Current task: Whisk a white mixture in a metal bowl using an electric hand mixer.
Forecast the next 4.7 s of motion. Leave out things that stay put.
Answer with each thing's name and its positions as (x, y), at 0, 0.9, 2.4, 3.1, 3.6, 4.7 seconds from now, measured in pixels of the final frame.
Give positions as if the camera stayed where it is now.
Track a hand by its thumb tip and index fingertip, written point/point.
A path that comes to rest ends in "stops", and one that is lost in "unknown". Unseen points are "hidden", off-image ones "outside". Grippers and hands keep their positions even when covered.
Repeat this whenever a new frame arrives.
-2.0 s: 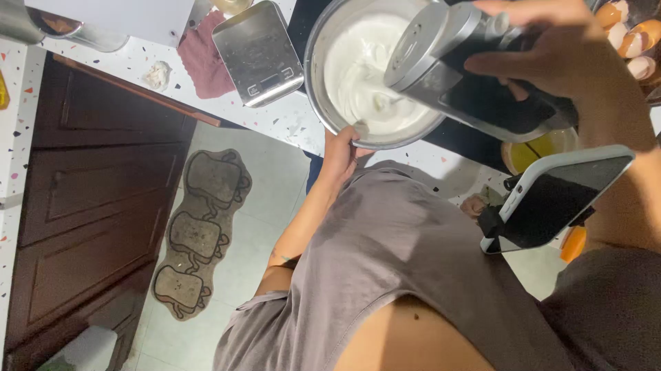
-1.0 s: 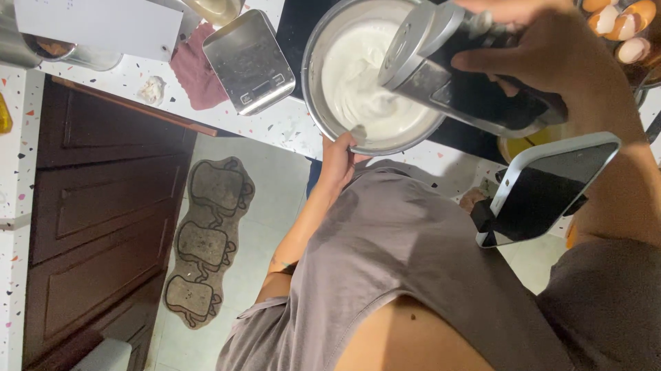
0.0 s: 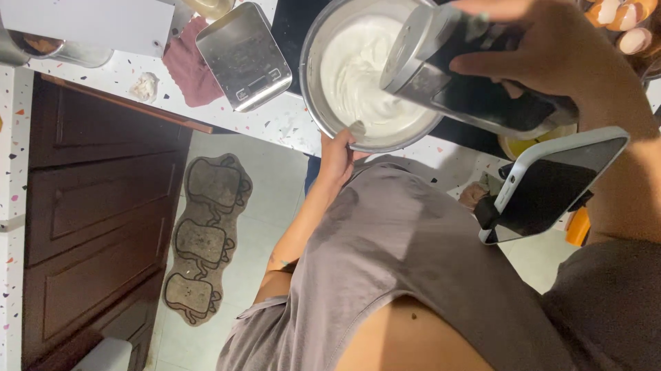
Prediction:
black and silver electric hand mixer: (468, 70) (457, 79) (468, 80) (460, 54) (458, 56) (442, 72)
right hand: (461, 64)/(488, 58) (461, 89)/(441, 32) (479, 89)/(462, 26) (483, 55)/(502, 29) (478, 62)/(500, 38) (461, 73)/(451, 0)

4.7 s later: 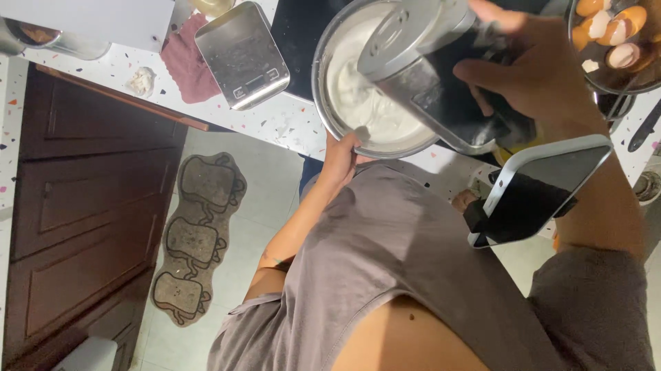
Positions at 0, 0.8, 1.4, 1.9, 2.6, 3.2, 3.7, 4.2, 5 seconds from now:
black and silver electric hand mixer: (444, 74) (464, 67) (455, 64) (447, 69) (463, 87) (484, 67) (470, 73) (471, 68) (450, 89)
right hand: (463, 76)/(456, 3) (471, 60)/(490, 47) (475, 53)/(486, 35) (460, 62)/(474, 62) (466, 93)/(452, 30) (494, 59)/(513, 44) (482, 69)/(498, 36) (483, 66)/(500, 36) (450, 105)/(435, 37)

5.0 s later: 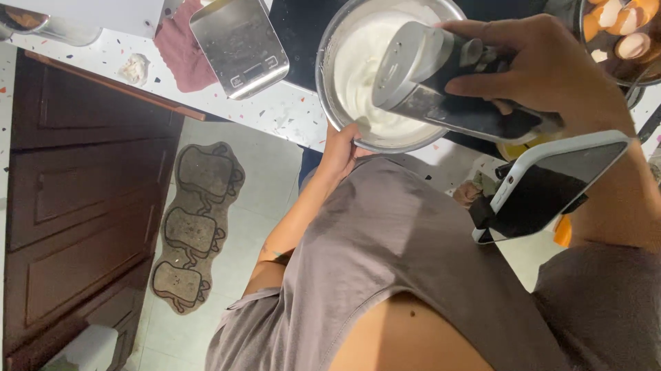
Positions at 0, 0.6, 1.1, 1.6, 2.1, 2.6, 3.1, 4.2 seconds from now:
black and silver electric hand mixer: (458, 82) (476, 71) (480, 75) (483, 67) (487, 61) (475, 61) (480, 58) (473, 54)
right hand: (457, 99)/(444, 27) (475, 64)/(484, 27) (476, 71)/(478, 20) (479, 64)/(487, 37) (485, 60)/(511, 33) (478, 56)/(505, 47) (490, 50)/(510, 35) (487, 48)/(500, 20)

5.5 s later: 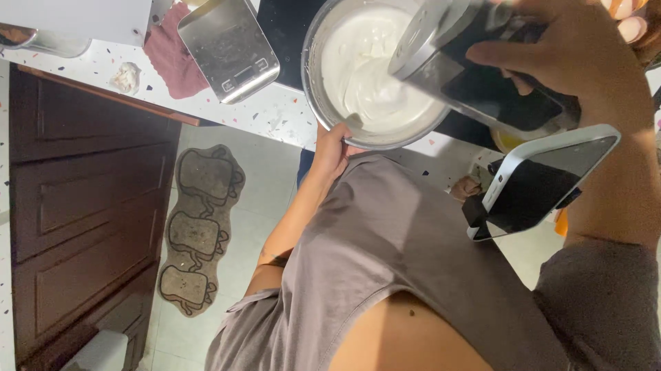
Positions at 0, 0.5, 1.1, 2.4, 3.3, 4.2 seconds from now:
black and silver electric hand mixer: (477, 64) (475, 66) (466, 50) (472, 73) (451, 75) (466, 60)
right hand: (478, 59)/(499, 34) (482, 62)/(493, 30) (479, 39)/(491, 25) (474, 75)/(457, 5) (462, 83)/(443, 13) (487, 36)/(496, 10)

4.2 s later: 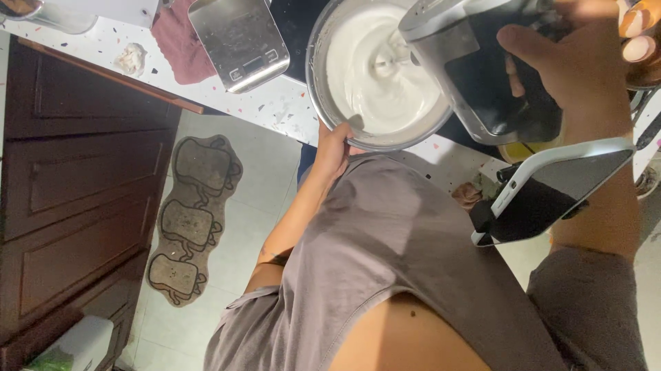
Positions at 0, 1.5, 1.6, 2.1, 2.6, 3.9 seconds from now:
black and silver electric hand mixer: (481, 62) (451, 64) (451, 62) (446, 72) (444, 66) (440, 78)
metal mixing bowl: (381, 71) (381, 70) (374, 69) (351, 63) (350, 66) (381, 75)
left hand: (349, 135)/(335, 98) (345, 134)/(335, 99) (341, 133)/(326, 96) (328, 129)/(307, 93) (330, 133)/(310, 99) (347, 138)/(335, 103)
right hand: (505, 39)/(516, 13) (470, 53)/(479, 36) (469, 41)/(480, 30) (461, 67)/(454, 25) (461, 62)/(466, 9) (472, 86)/(470, 17)

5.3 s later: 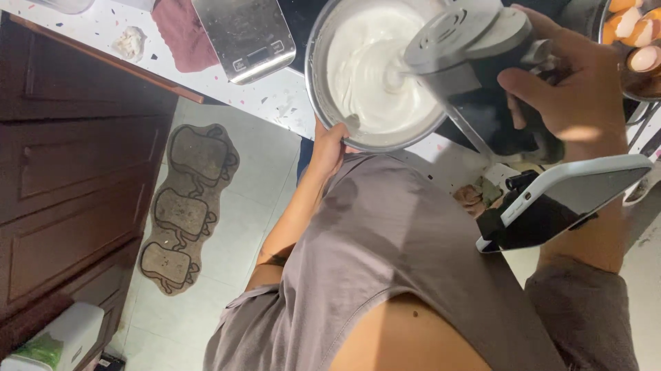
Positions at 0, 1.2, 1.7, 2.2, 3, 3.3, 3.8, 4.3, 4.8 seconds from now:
black and silver electric hand mixer: (481, 78) (464, 80) (466, 75) (464, 67) (477, 94) (448, 86) (453, 80) (459, 80) (462, 73)
metal mixing bowl: (380, 72) (399, 79) (392, 77) (390, 75) (383, 72) (397, 78) (393, 78) (395, 78) (389, 75)
left hand: (344, 135)/(333, 98) (355, 138)/(347, 97) (351, 137)/(345, 97) (351, 137)/(344, 99) (343, 135)/(332, 95) (351, 139)/(342, 98) stops
right hand: (507, 86)/(511, 12) (495, 88)/(503, 16) (494, 87)/(502, 14) (498, 78)/(501, 23) (497, 105)/(496, 37) (467, 115)/(478, 40) (476, 104)/(485, 65) (492, 85)/(500, 16) (489, 89)/(505, 25)

